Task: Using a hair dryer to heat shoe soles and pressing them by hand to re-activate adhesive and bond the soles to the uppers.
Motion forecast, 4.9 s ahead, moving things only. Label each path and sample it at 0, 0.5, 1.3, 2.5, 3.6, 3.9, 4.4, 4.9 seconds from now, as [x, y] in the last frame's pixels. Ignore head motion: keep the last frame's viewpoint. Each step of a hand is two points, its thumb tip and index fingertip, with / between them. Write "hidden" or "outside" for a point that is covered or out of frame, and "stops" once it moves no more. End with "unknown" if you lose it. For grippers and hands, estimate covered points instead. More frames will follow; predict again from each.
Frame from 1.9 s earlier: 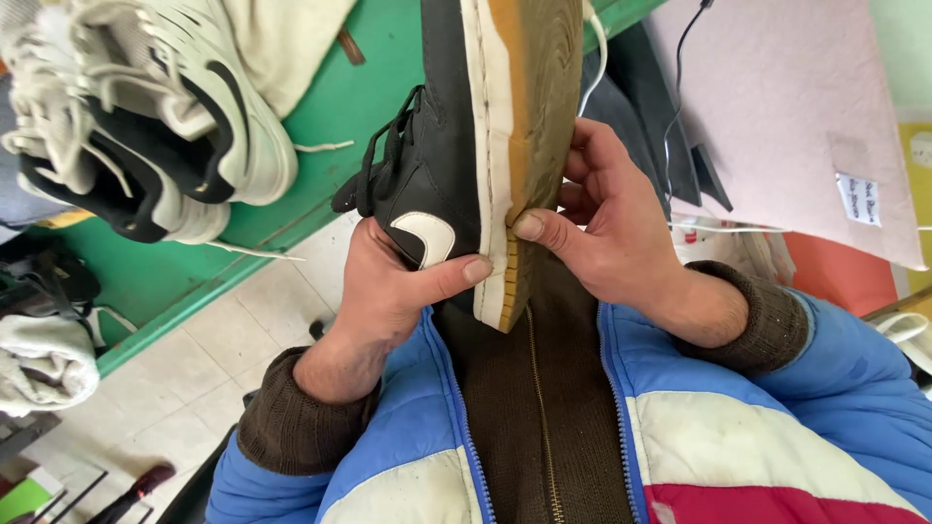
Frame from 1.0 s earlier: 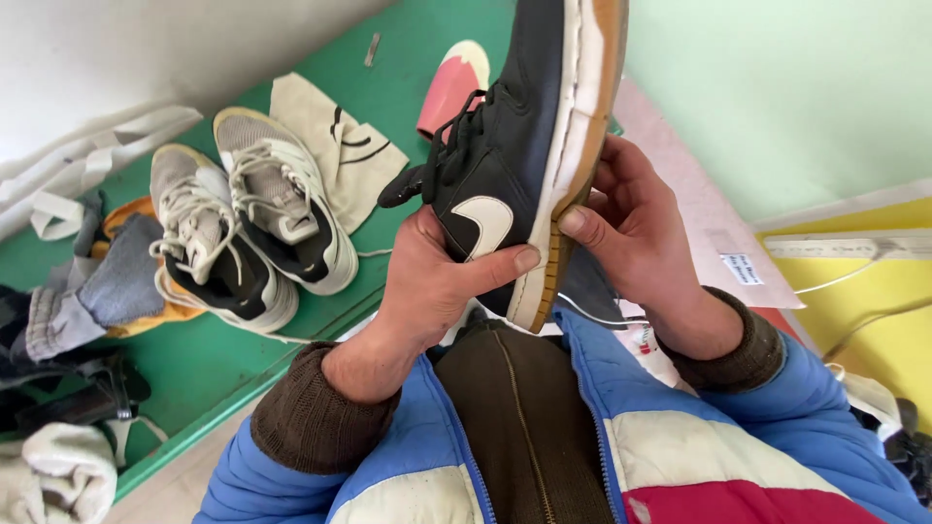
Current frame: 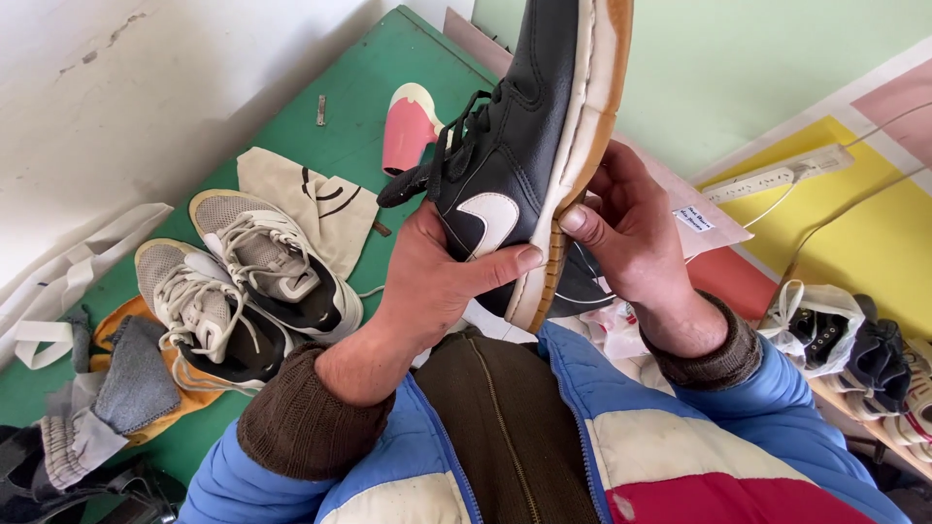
black sneaker with white swoosh and gum sole: [530, 153] [521, 146] [529, 145] [545, 168] [539, 166] [535, 163] stops
left hand: [535, 250]/[515, 200] [522, 244]/[489, 179] [536, 241]/[521, 206] [554, 262]/[532, 232] [546, 257]/[525, 230] [542, 255]/[519, 232] stops
right hand: [571, 215]/[569, 144] [561, 210]/[564, 139] [573, 204]/[571, 140] [588, 227]/[586, 157] [580, 221]/[577, 153] [576, 220]/[573, 155] stops

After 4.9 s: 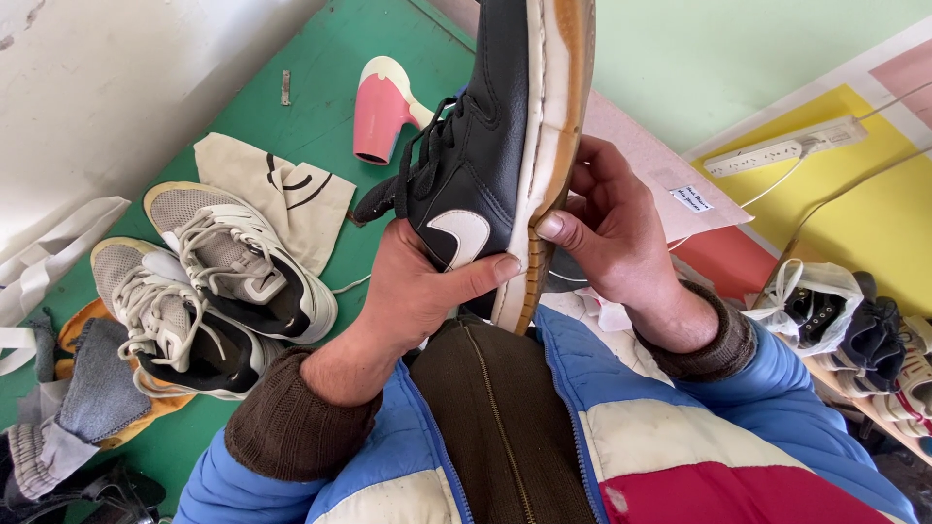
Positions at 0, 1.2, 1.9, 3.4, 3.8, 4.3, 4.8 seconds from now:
black sneaker with white swoosh and gum sole: [504, 160] [510, 165] [508, 167] [521, 167] [538, 161] [572, 149] [564, 157]
left hand: [512, 259]/[487, 234] [521, 263]/[498, 237] [521, 265]/[503, 228] [531, 261]/[512, 232] [549, 249]/[532, 216] [586, 225]/[567, 198] [586, 221]/[564, 193]
right hand: [549, 223]/[549, 146] [556, 224]/[556, 150] [555, 228]/[554, 151] [565, 225]/[563, 156] [581, 214]/[577, 153] [617, 189]/[599, 142] [608, 185]/[592, 146]

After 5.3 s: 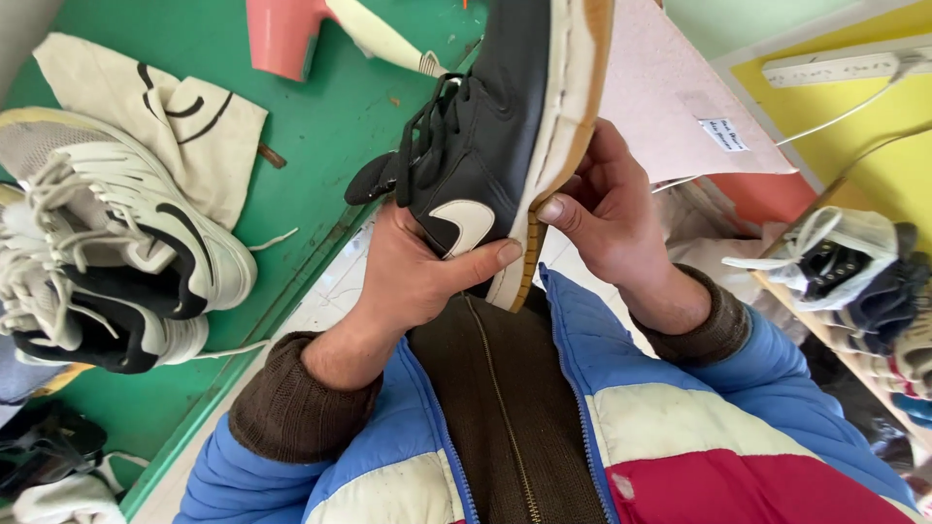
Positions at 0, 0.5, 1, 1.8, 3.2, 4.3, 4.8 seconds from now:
black sneaker with white swoosh and gum sole: [510, 146] [496, 206] [477, 226] [521, 186] [484, 203] stops
left hand: [514, 242]/[488, 203] [474, 323]/[452, 257] [448, 358]/[428, 289] [483, 314]/[469, 243] [462, 329]/[446, 243] [473, 324]/[467, 280] [468, 327]/[465, 280]
right hand: [546, 204]/[550, 136] [524, 281]/[545, 212] [501, 305]/[523, 223] [543, 262]/[569, 199] [511, 289]/[545, 204] [509, 286]/[536, 206] [509, 280]/[539, 208]

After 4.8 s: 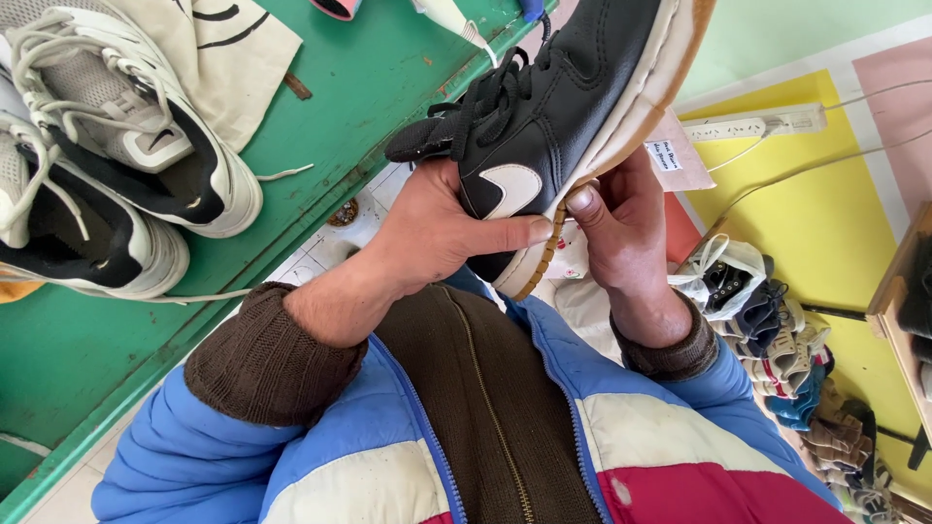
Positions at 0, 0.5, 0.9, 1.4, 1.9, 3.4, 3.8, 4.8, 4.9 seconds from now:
black sneaker with white swoosh and gum sole: [561, 116] [550, 119] [552, 122] [548, 121] [545, 121] [522, 134] stops
left hand: [545, 229]/[538, 192] [537, 230]/[529, 186] [539, 231]/[529, 197] [536, 231]/[526, 196] [534, 231]/[526, 189] [511, 244]/[511, 183] [510, 247]/[510, 183] [523, 235]/[521, 171] [521, 237]/[520, 174]
right hand: [577, 194]/[588, 147] [569, 194]/[579, 139] [571, 197]/[580, 141] [568, 197]/[579, 141] [569, 198]/[579, 136] [554, 206]/[572, 132] stops

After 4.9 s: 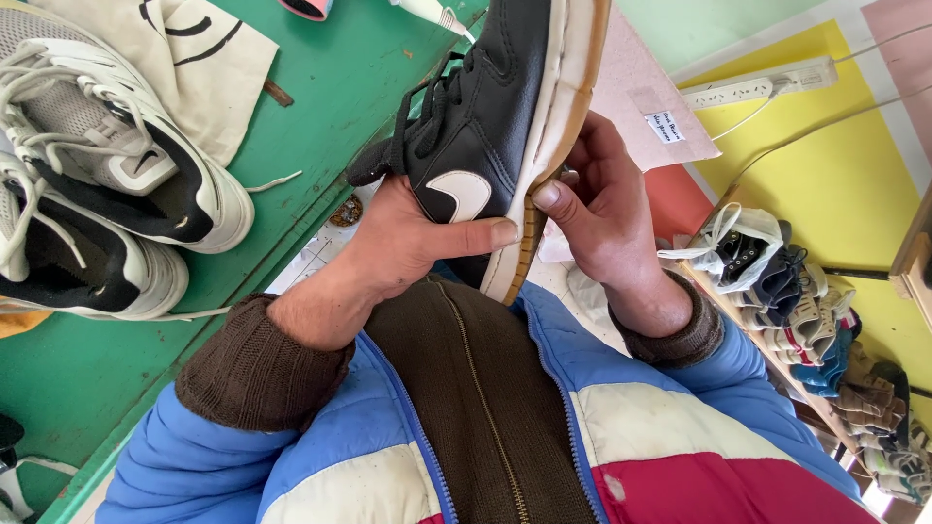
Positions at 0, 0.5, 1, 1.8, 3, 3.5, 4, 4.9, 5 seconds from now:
black sneaker with white swoosh and gum sole: [498, 124] [505, 128] [494, 128] [494, 139] [496, 144] [496, 145] [493, 140] [502, 128] [502, 125]
left hand: [509, 228]/[504, 164] [506, 240]/[504, 180] [509, 233]/[503, 161] [509, 239]/[503, 173] [510, 245]/[506, 191] [508, 244]/[496, 177] [508, 243]/[497, 163] [512, 232]/[494, 176] [508, 229]/[488, 176]
right hand: [538, 192]/[553, 111] [541, 193]/[554, 125] [539, 195]/[552, 119] [542, 198]/[549, 125] [552, 208]/[559, 137] [561, 209]/[553, 133] [559, 205]/[549, 136] [571, 196]/[540, 115] [573, 194]/[544, 113]

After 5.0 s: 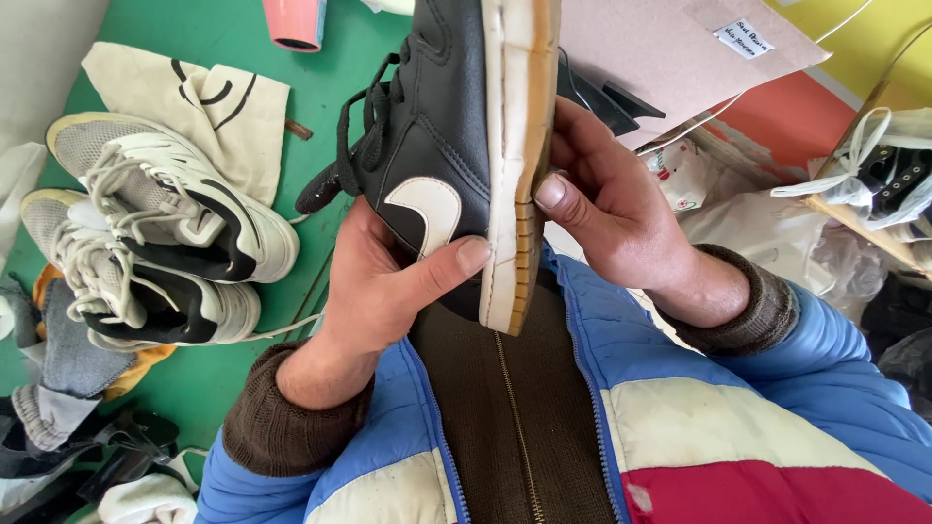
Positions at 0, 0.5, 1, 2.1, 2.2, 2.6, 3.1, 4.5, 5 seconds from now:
black sneaker with white swoosh and gum sole: [462, 131] [465, 123] [466, 123] [515, 124] [518, 125] [528, 121] [532, 126] [513, 130] [504, 126]
left hand: [481, 243]/[461, 187] [460, 239]/[424, 142] [468, 248]/[441, 164] [508, 241]/[474, 168] [510, 240]/[478, 167] [516, 240]/[482, 159] [514, 244]/[499, 186] [501, 251]/[496, 229] [501, 243]/[477, 253]
right hand: [549, 190]/[523, 97] [550, 202]/[539, 94] [551, 215]/[549, 90] [576, 163]/[548, 116] [578, 162]/[550, 120] [582, 156]/[553, 118] [585, 196]/[553, 117] [572, 240]/[549, 122] [573, 243]/[545, 112]

